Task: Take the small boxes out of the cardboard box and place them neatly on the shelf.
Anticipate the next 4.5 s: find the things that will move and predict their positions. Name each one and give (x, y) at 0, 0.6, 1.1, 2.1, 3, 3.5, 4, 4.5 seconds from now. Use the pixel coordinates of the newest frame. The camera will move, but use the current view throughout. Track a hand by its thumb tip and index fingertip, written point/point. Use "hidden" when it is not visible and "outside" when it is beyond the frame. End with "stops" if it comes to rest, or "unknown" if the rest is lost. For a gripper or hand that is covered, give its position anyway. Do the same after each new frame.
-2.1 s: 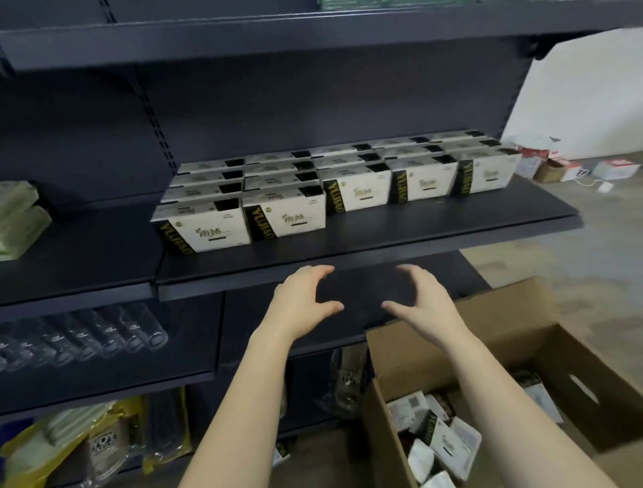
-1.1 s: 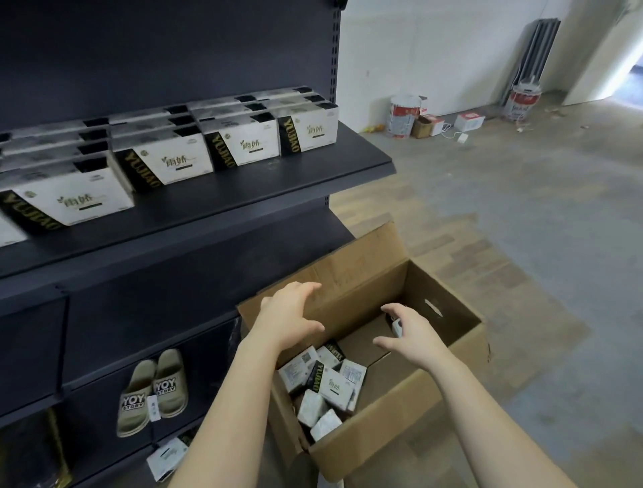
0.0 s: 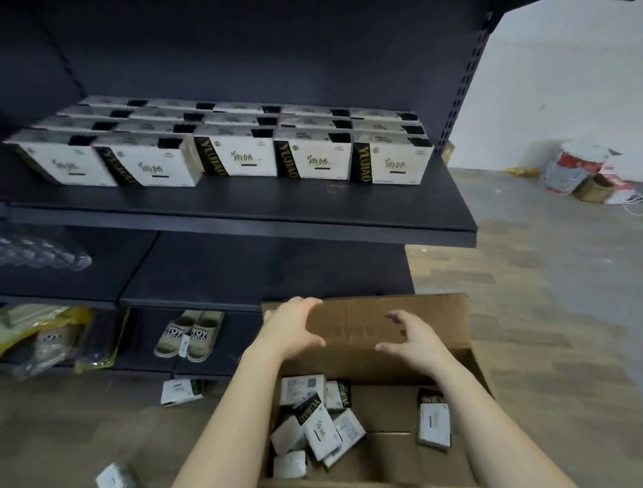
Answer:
white and black tissue pack: (318, 426) (318, 426) (318, 426) (317, 427) (325, 416) (349, 381) (374, 367) (361, 328)
left hand: (327, 339)/(322, 294) (306, 384)/(295, 337) (287, 414)/(279, 369) (297, 420)/(291, 388) (300, 420)/(294, 384) (323, 379)/(315, 336) (359, 360)/(346, 323) (348, 328)/(334, 298)
right hand: (375, 346)/(385, 312) (358, 380)/(362, 342) (340, 415)/(348, 376) (322, 429)/(325, 404) (330, 415)/(334, 393) (352, 382)/(351, 344) (379, 371)/(367, 327) (388, 328)/(378, 295)

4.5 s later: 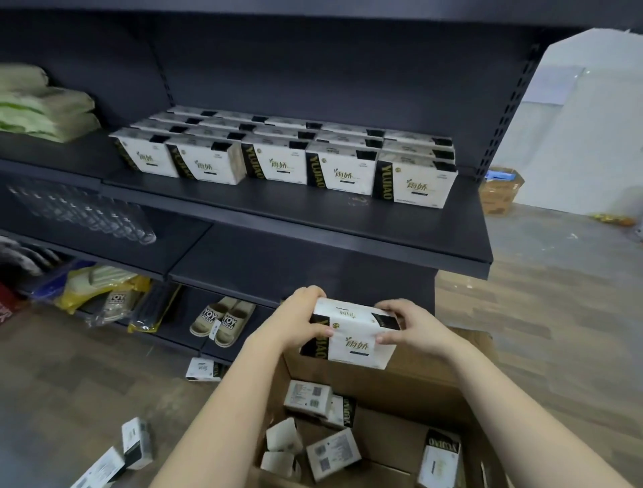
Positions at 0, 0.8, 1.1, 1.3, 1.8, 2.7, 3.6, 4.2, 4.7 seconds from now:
white and black tissue pack: (348, 334) (286, 199) (268, 186) (262, 180) (260, 169) stops
left hand: (334, 330)/(328, 300) (251, 215)/(237, 160) (228, 196)/(223, 157) (222, 196)/(223, 165) (228, 196)/(232, 169) (251, 228)/(257, 205) (345, 352)/(346, 314) (322, 355)/(325, 319) (340, 379)/(332, 339)
right hand: (375, 340)/(375, 308) (294, 211)/(317, 172) (278, 199)/(298, 165) (275, 196)/(290, 162) (270, 183)/(284, 157) (293, 233)/(301, 206) (405, 385)/(418, 345) (378, 399)/(397, 358) (408, 430)/(411, 377)

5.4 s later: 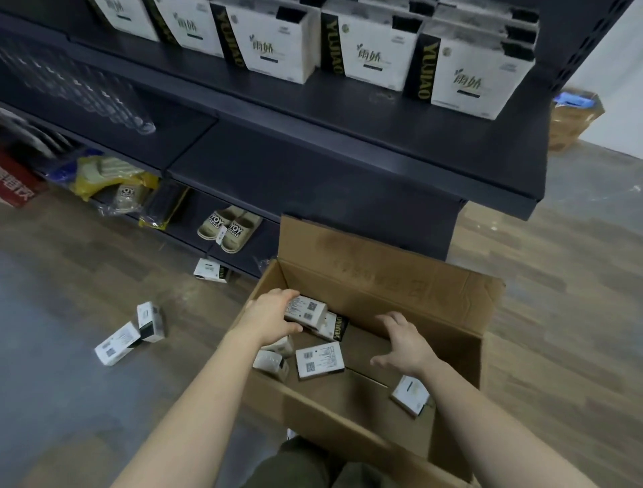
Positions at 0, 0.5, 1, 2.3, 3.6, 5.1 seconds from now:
white and black tissue pack: (320, 359) (320, 359) (320, 359) (322, 348) (371, 285) (358, 266)
left hand: (302, 326)/(298, 288) (296, 329)/(295, 297) (304, 344)/(300, 317) (303, 347)/(303, 315) (325, 295)/(332, 261) (363, 273)/(367, 186)
right hand: (370, 360)/(377, 314) (350, 357)/(359, 319) (341, 373)/(345, 338) (343, 364)/(342, 336) (406, 296)/(402, 245) (373, 260)/(389, 208)

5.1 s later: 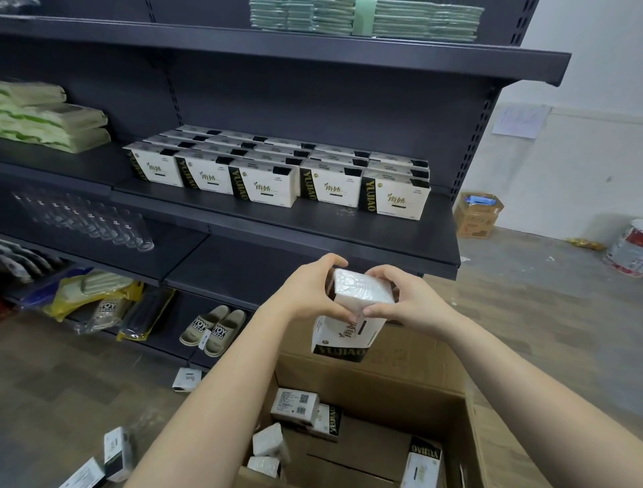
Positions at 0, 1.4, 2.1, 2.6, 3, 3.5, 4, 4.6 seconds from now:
white and black tissue pack: (352, 314) (338, 238) (318, 203) (321, 194) stops
left hand: (355, 320)/(348, 265) (309, 242)/(301, 195) (281, 226)/(284, 204) (283, 223)/(286, 206) (288, 228)/(292, 211) (322, 274)/(326, 253) (341, 330)/(338, 302) (286, 382)/(275, 351)
right hand: (360, 310)/(364, 276) (349, 254)/(367, 218) (326, 217)/(341, 187) (330, 205)/(340, 182) (331, 212)/(339, 172) (360, 267)/(378, 241) (380, 353)/(390, 317) (329, 391)/(328, 349)

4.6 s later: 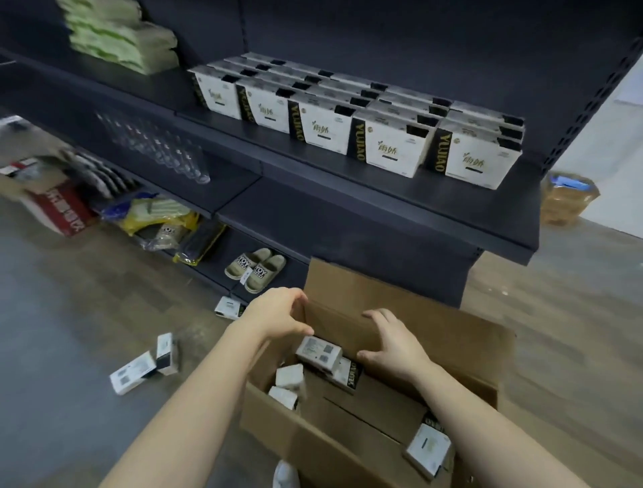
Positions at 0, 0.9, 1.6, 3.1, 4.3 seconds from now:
white and black tissue pack: (290, 377) (290, 377) (290, 377) (323, 326) (361, 275)
left hand: (315, 332)/(308, 300) (273, 345)/(266, 320) (278, 371)/(269, 347) (305, 336)/(298, 297) (360, 279)/(342, 264)
right hand: (357, 351)/(362, 310) (307, 364)/(307, 331) (302, 390)/(299, 359) (332, 338)/(331, 311) (357, 284)/(373, 254)

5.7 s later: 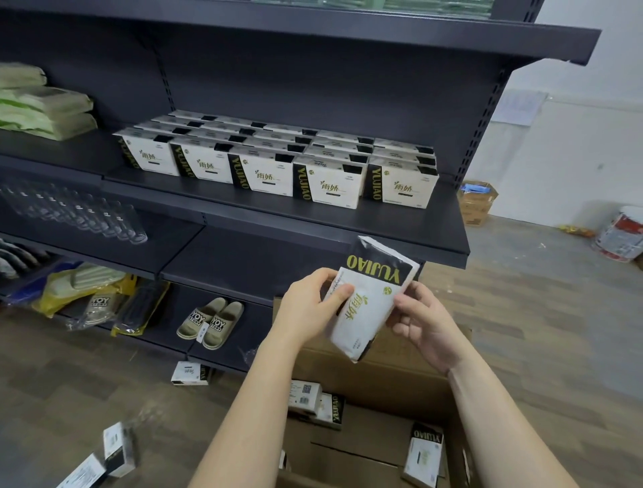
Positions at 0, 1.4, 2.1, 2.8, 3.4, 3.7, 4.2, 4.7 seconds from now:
white and black tissue pack: (370, 298) (419, 292) (409, 219) (394, 196) stops
left hand: (349, 284)/(343, 276) (401, 298)/(393, 262) (362, 224)/(361, 195) (349, 217)/(351, 199) (336, 248)/(331, 229) (327, 305)/(316, 284) (261, 400)/(245, 375) (234, 400)/(222, 376)
right hand: (391, 301)/(387, 286) (441, 311)/(440, 258) (422, 229)/(438, 198) (400, 207)/(414, 182) (376, 226)/(387, 200) (352, 294)/(351, 266) (303, 390)/(291, 357) (278, 420)/(266, 392)

